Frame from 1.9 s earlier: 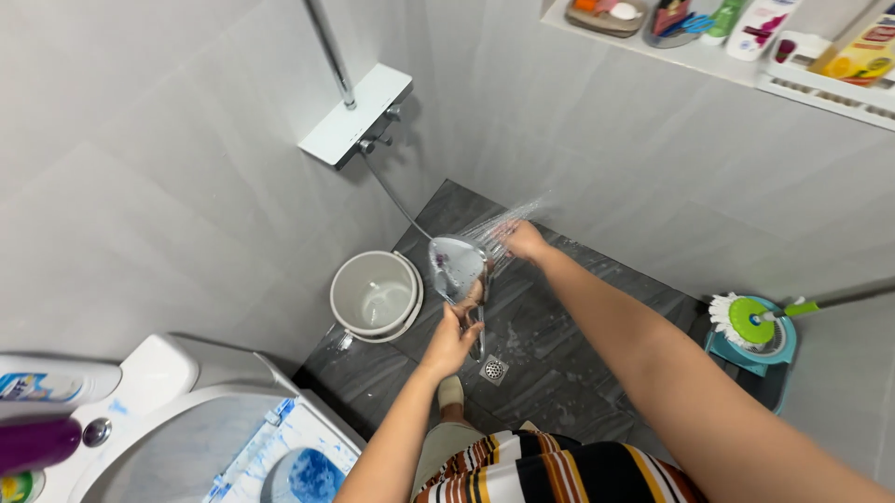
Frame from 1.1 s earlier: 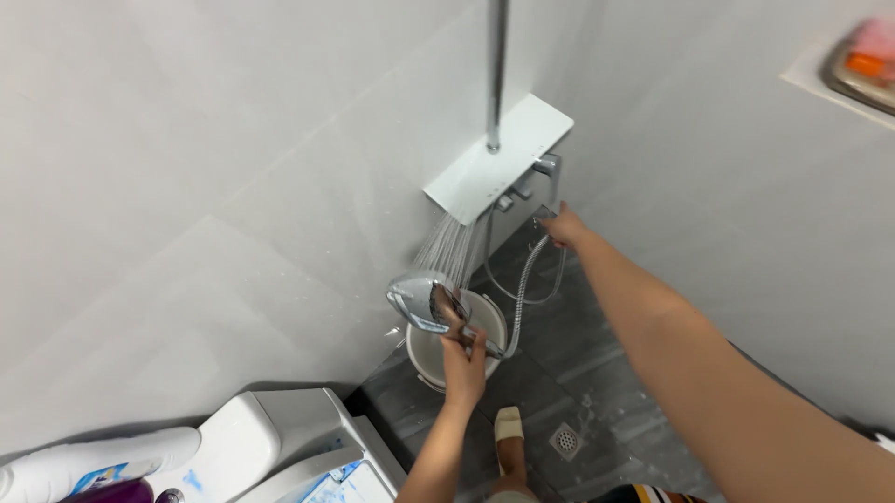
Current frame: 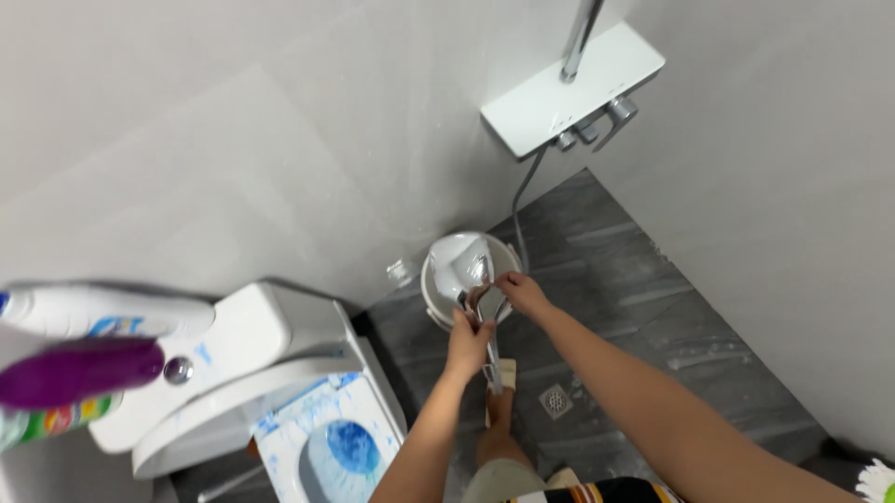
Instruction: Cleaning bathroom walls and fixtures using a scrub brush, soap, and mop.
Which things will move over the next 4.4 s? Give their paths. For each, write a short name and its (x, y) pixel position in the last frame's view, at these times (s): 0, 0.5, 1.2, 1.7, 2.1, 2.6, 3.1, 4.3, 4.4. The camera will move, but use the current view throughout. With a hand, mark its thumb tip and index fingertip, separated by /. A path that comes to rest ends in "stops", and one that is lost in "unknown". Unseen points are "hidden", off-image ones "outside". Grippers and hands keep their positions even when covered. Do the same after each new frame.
chrome handheld shower head: (464, 275) (468, 258) (467, 308) (466, 284) stops
left hand: (492, 322)/(475, 317) (486, 317)/(452, 288) (480, 317)/(479, 320) (473, 336)/(469, 325) (488, 377)/(489, 365) (562, 356)/(567, 342) (803, 257)/(793, 243) outside outside
right hand: (499, 282)/(495, 283) (474, 277)/(469, 283) (506, 331)/(505, 327) (495, 343)/(492, 336) (490, 371)/(485, 352) (657, 365)/(667, 337) outside outside outside

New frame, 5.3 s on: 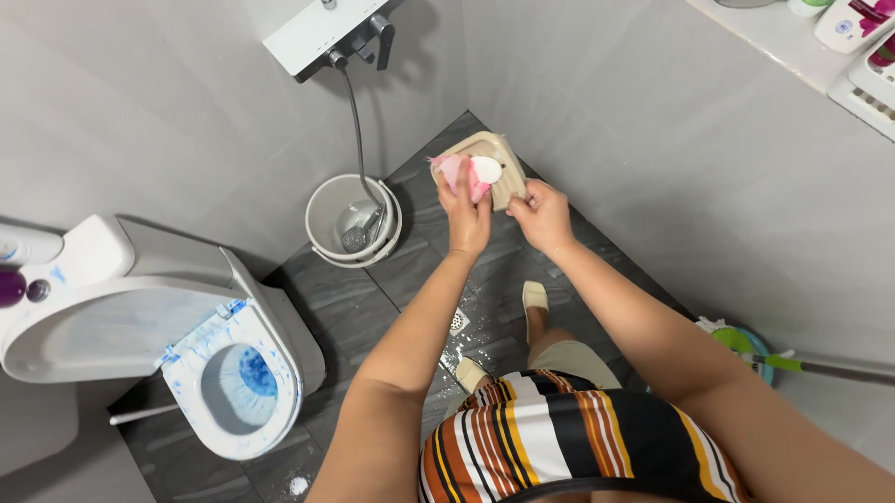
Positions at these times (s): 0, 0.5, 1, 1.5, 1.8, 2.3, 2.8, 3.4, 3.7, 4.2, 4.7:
beige soap dish: (484, 169) (406, 205) (365, 229) (354, 229) (358, 232) (365, 226) (387, 215) (393, 213) (395, 213) (395, 194) (411, 170)
white soap bar: (487, 169) (376, 207) hidden hidden hidden hidden hidden hidden hidden (349, 203) hidden
pink mesh soap net: (456, 173) (391, 216) hidden hidden hidden hidden hidden hidden hidden (371, 205) (403, 157)
left hand: (486, 194)/(465, 157) (398, 217)/(355, 202) (352, 242)/(343, 234) (347, 242)/(357, 223) (358, 240)/(362, 220) (363, 229)/(365, 212) (385, 213)/(388, 201) (388, 213)/(394, 198) (383, 221)/(392, 198) (372, 202)/(355, 190) (414, 189)/(401, 130)
right hand: (511, 196)/(516, 203) (429, 241)/(432, 225) (384, 274)/(387, 258) (369, 278)/(371, 263) (371, 281)/(370, 268) (382, 271)/(385, 259) (404, 257)/(409, 245) (411, 257)/(416, 245) (411, 256)/(417, 246) (418, 222)/(426, 211) (451, 183)/(446, 183)

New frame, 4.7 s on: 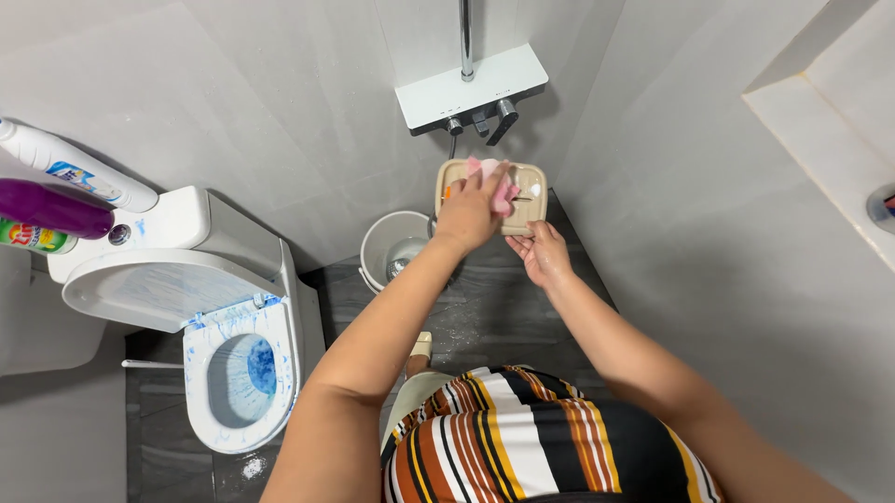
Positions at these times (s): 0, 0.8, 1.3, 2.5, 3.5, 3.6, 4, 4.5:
beige soap dish: (495, 197) (514, 193) (526, 207) (532, 222) (459, 162) (457, 161) (424, 78) (486, 58)
white soap bar: hidden hidden hidden hidden (490, 180) (473, 158) (446, 66) (509, 35)
pink mesh soap net: (494, 184) (514, 182) (526, 199) (532, 215) (424, 108) (442, 138) (410, 55) (475, 39)
left hand: (499, 219)/(505, 162) (456, 214)/(458, 210) (507, 257)/(502, 251) (497, 235)/(492, 233) (496, 212)/(496, 192) (456, 189)/(450, 167) (429, 135)/(432, 138) (490, 138)/(476, 129)
right hand: (530, 221)/(524, 219) (549, 246)/(545, 244) (554, 255)/(550, 253) (564, 266)/(560, 264) (527, 236)/(518, 235) (518, 215)/(509, 216) (504, 127)/(496, 130) (535, 140)/(548, 140)

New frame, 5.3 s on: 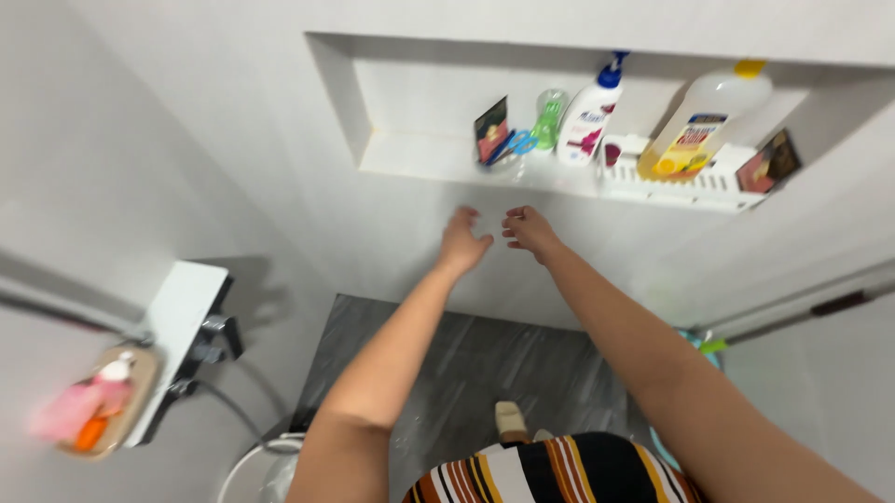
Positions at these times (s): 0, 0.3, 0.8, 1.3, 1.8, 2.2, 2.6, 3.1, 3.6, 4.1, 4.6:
clear holder with blue scissors and razor: (505, 152) (522, 162) (507, 183) (474, 274) outside outside outside (289, 362) (275, 284) (245, 250) (245, 250)
black and pink sachet: (491, 131) (510, 141) (501, 168) (463, 273) outside outside outside (221, 379) (224, 260) (234, 273) (234, 273)
left hand: (489, 238)/(475, 213) (530, 172)/(478, 144) (499, 201)/(490, 188) (444, 283)/(436, 282) (329, 490)/(328, 476) outside outside (298, 371)/(258, 389) (295, 324)/(282, 330) (327, 323)/(311, 330) (436, 308)/(433, 295)
right hand: (503, 223)/(507, 218) (539, 183)/(534, 187) (499, 178)/(503, 198) (450, 273)/(448, 262) (368, 470)/(333, 465) outside (326, 461)/(326, 447) (302, 351)/(305, 345) (287, 298)/(297, 297) (317, 309)/(332, 280) (439, 287)/(437, 275)

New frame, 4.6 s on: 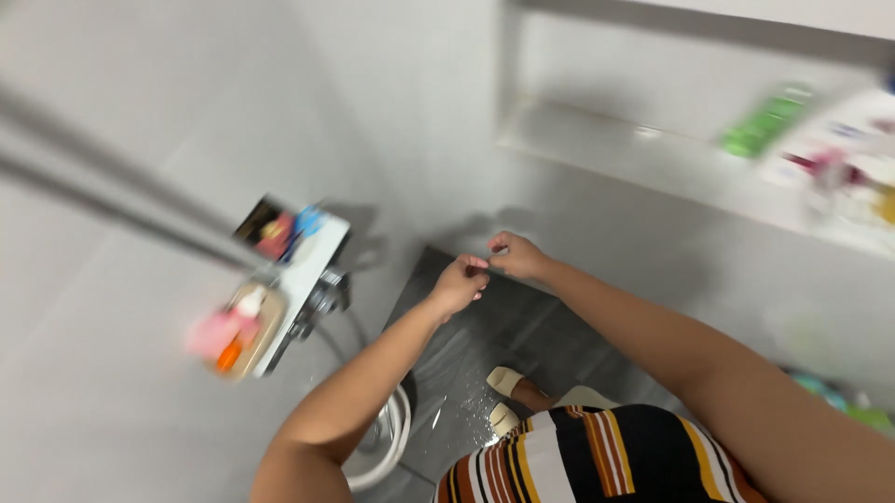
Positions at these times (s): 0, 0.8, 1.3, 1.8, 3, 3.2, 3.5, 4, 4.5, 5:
small clear green bottle: (765, 122) (630, 138) (608, 149) (403, 410) (332, 299) (325, 260) (334, 257) (389, 206) (411, 183) (230, 209)
white shampoo bottle with blue pump: (832, 142) (686, 149) (699, 133) (470, 341) (327, 231) (301, 208) (290, 195) (334, 169) stops
left hand: (486, 278)/(484, 265) (624, 169)/(590, 147) (602, 163)/(593, 157) (419, 396)/(397, 391) (347, 290)/(336, 292) (335, 249)/(329, 257) (346, 247)/(332, 252) (399, 198)/(382, 195) (420, 184)/(386, 177) (400, 245)/(390, 232)
right hand: (490, 258)/(491, 244) (648, 170)/(704, 136) (634, 166)/(658, 134) (458, 339)/(445, 307) (351, 232)/(360, 205) (332, 219)/(336, 192) (326, 224)/(321, 194) (412, 223)/(409, 204) (422, 189)/(420, 178) (395, 219)/(401, 189)

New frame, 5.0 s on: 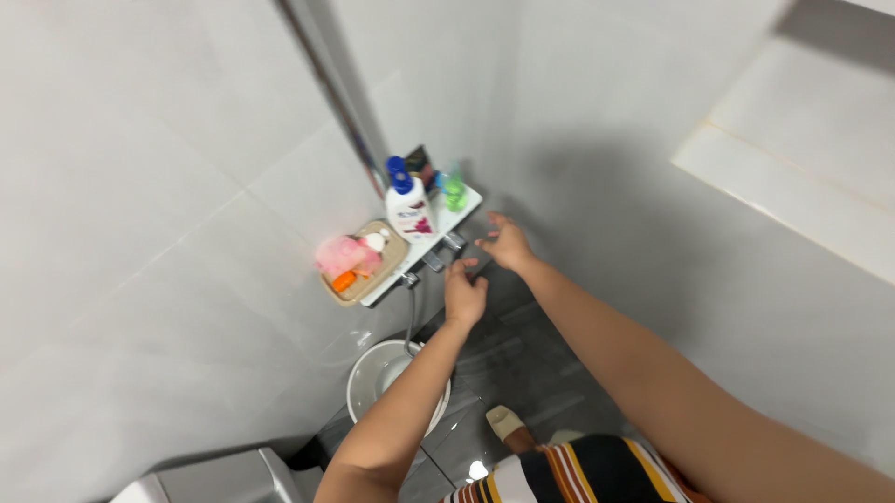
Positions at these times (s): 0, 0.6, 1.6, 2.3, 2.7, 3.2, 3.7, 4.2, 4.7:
white slotted plastic rack: outside outside outside outside (662, 375) outside outside outside outside
large bottle with yellow cap: outside outside outside outside (668, 351) outside outside outside outside
left hand: (479, 279)/(472, 261) (635, 429)/(632, 412) outside outside (676, 384)/(641, 340) outside outside outside outside
right hand: (478, 244)/(491, 211) (679, 382)/(694, 365) outside outside (687, 365)/(674, 364) (449, 454)/(440, 457) outside outside outside

